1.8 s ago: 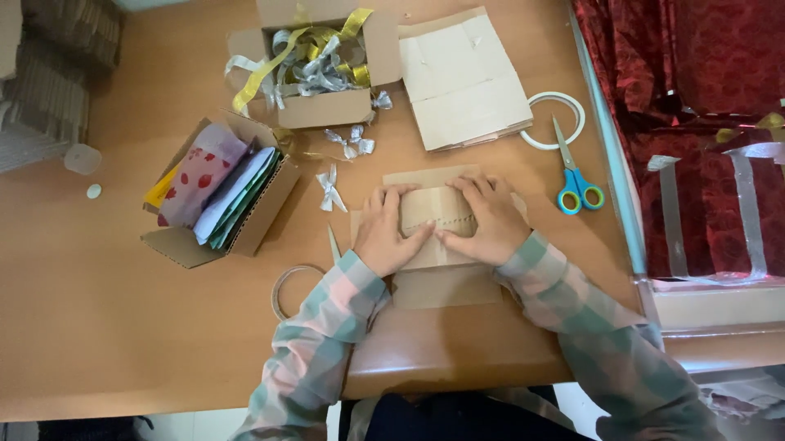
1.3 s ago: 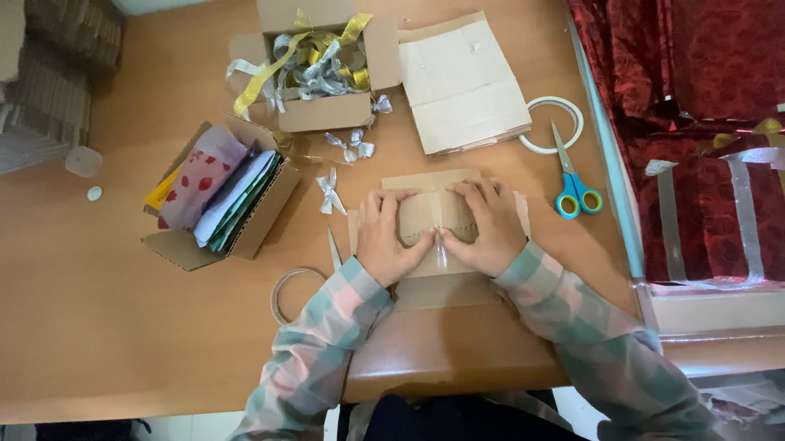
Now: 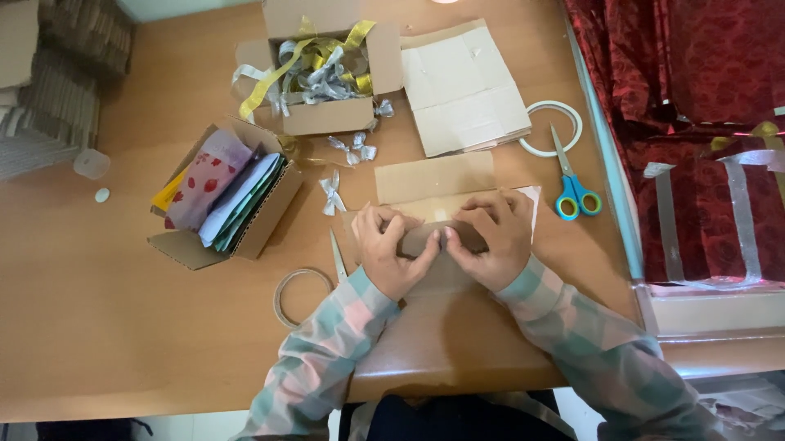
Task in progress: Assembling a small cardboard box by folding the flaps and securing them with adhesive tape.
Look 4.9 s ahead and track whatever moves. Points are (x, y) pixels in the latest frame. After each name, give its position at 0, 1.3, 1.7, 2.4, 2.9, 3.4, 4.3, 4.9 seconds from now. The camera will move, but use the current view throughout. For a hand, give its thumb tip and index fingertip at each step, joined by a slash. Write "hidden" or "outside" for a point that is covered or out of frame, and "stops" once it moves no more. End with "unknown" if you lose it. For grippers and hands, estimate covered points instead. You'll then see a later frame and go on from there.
small brown cardboard box with taped flaps: (439, 233) (437, 242) (436, 240) (417, 225) (412, 233) (425, 227) stops
left hand: (438, 230)/(419, 229) (422, 229)/(416, 202) (422, 288)/(393, 186) (396, 275)/(341, 177) (425, 293)/(381, 174) (466, 278)/(445, 159) (437, 256)/(426, 178) (363, 377)/(349, 341)
right hand: (448, 227)/(457, 222) (440, 295)/(441, 200) (449, 289)/(442, 204) (526, 214)/(486, 166) (448, 231)/(452, 192) (478, 261)/(470, 184) (459, 311)/(479, 183) (400, 412)/(403, 392)

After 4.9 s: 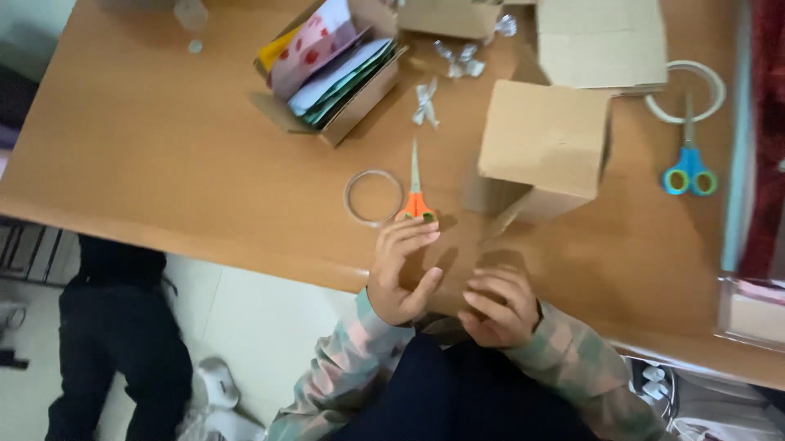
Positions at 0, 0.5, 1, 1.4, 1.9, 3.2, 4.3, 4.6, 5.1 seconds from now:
roll of clear adhesive tape: (373, 197) (370, 197) (374, 201) (361, 224) (449, 237) (591, 162) (567, 172) (568, 179) (568, 183)
left hand: (441, 268)/(436, 231) (350, 233)/(348, 206) (354, 229)/(353, 209) (345, 241)/(336, 220) (411, 240)/(410, 215) (592, 159)/(599, 94) (596, 172)/(590, 89) (598, 178)/(604, 91) (601, 177)/(609, 90)
right hand: (456, 316)/(465, 298) (383, 233)/(370, 211) (376, 224)/(374, 221) (373, 236)/(363, 226) (499, 258)/(472, 223) (647, 179)/(633, 126) (636, 190)/(618, 160) stops

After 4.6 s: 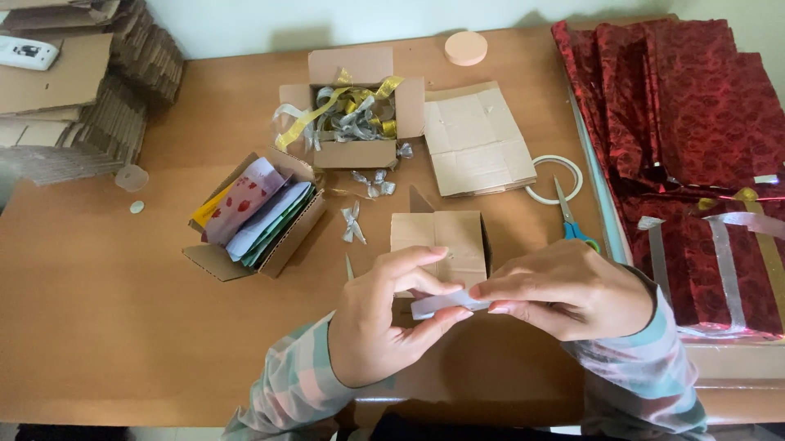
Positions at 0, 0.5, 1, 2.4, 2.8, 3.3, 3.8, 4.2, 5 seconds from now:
roll of clear adhesive tape: (454, 303) (455, 308) (458, 306) (467, 283) (468, 277) (464, 273) (464, 273) (477, 267) (515, 276)
left hand: (465, 308)/(440, 254) (465, 310)/(442, 255) (466, 306)/(442, 243) (462, 290)/(429, 232) (466, 288)/(441, 236) (452, 274)/(443, 240) (452, 270)/(439, 233) (479, 279)/(461, 238) (494, 274)/(496, 262)
right hand: (498, 311)/(471, 295) (498, 315)/(476, 296) (497, 303)/(467, 285) (501, 283)/(493, 264) (498, 277)/(487, 252) (499, 272)/(481, 249) (496, 272)/(481, 255) (504, 282)/(493, 252) (519, 300)/(512, 250)

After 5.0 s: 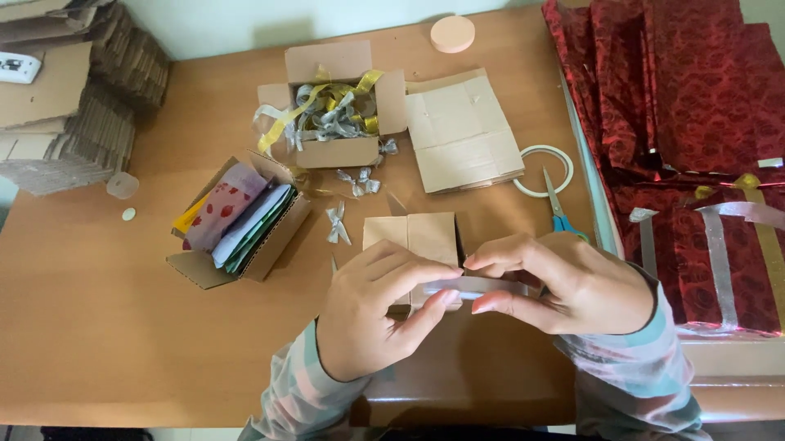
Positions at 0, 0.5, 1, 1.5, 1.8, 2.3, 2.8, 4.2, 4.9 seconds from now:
roll of clear adhesive tape: (476, 288) (490, 279) (489, 272) (487, 244) (486, 244) (486, 247) (480, 247) (488, 238) (501, 246)
left hand: (453, 287)/(454, 275) (443, 275)/(457, 262) (458, 269)/(457, 253) (445, 253)/(448, 248) (447, 255)/(446, 247) (442, 245)/(439, 245) (434, 245)/(437, 247) (445, 253)/(440, 254) (448, 263)/(441, 265)
right hand: (484, 311)/(474, 261) (486, 304)/(480, 253) (479, 323)/(481, 253) (479, 292)/(486, 247) (475, 294)/(481, 246) (471, 293)/(477, 247) (472, 293)/(466, 245) (505, 257)/(470, 252) (517, 264)/(481, 260)

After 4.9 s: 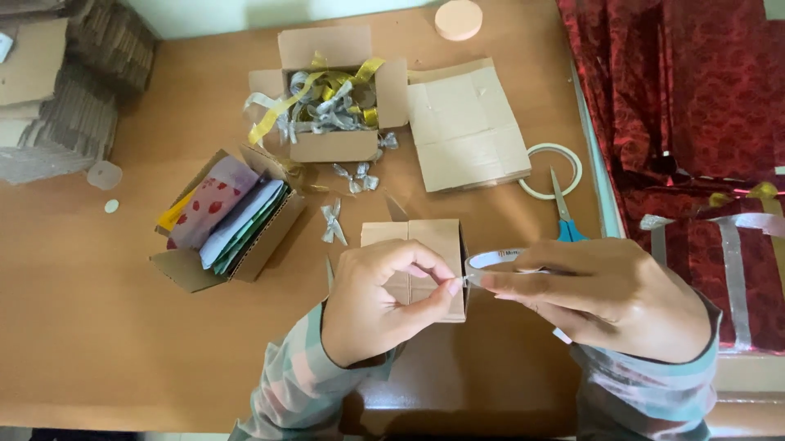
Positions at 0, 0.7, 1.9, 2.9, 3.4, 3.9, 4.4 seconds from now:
roll of clear adhesive tape: (513, 267) (521, 266) (530, 271) (515, 280) (512, 277) stops
left hand: (454, 283)/(446, 285) (459, 272)/(448, 277) (455, 270)/(445, 273) (449, 268)/(439, 274) (448, 269)/(436, 274) stops
right hand: (529, 287)/(491, 282) (515, 285)/(489, 277) (534, 283)/(505, 267) (508, 277)/(476, 277) (501, 274)/(477, 273) stops

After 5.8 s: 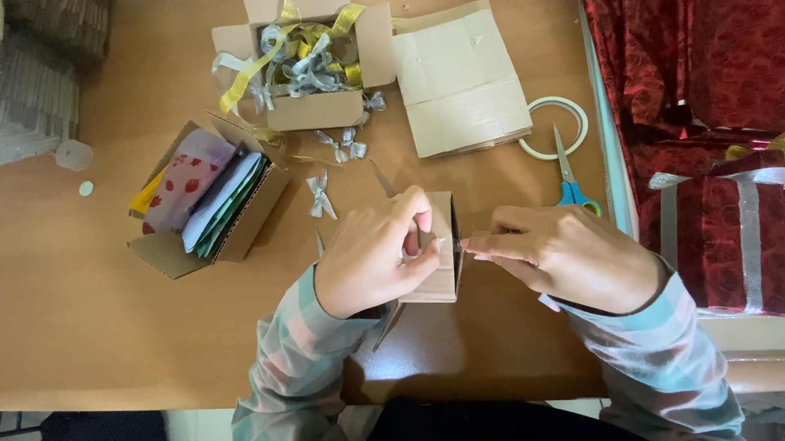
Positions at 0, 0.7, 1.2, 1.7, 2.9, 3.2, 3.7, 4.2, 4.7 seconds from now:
left hand: (433, 242)/(418, 230) (438, 243)/(432, 243) (438, 244)/(432, 246) (442, 244)/(435, 244) (439, 247)/(434, 245) (437, 249)/(434, 244) (438, 248)/(435, 243) (438, 249)/(433, 242) (442, 243)/(418, 229)
right hand: (492, 249)/(470, 247) (502, 252)/(477, 246) (503, 246)/(479, 245) (507, 247)/(485, 246) (504, 244)/(482, 245) (503, 247)/(481, 247) stops

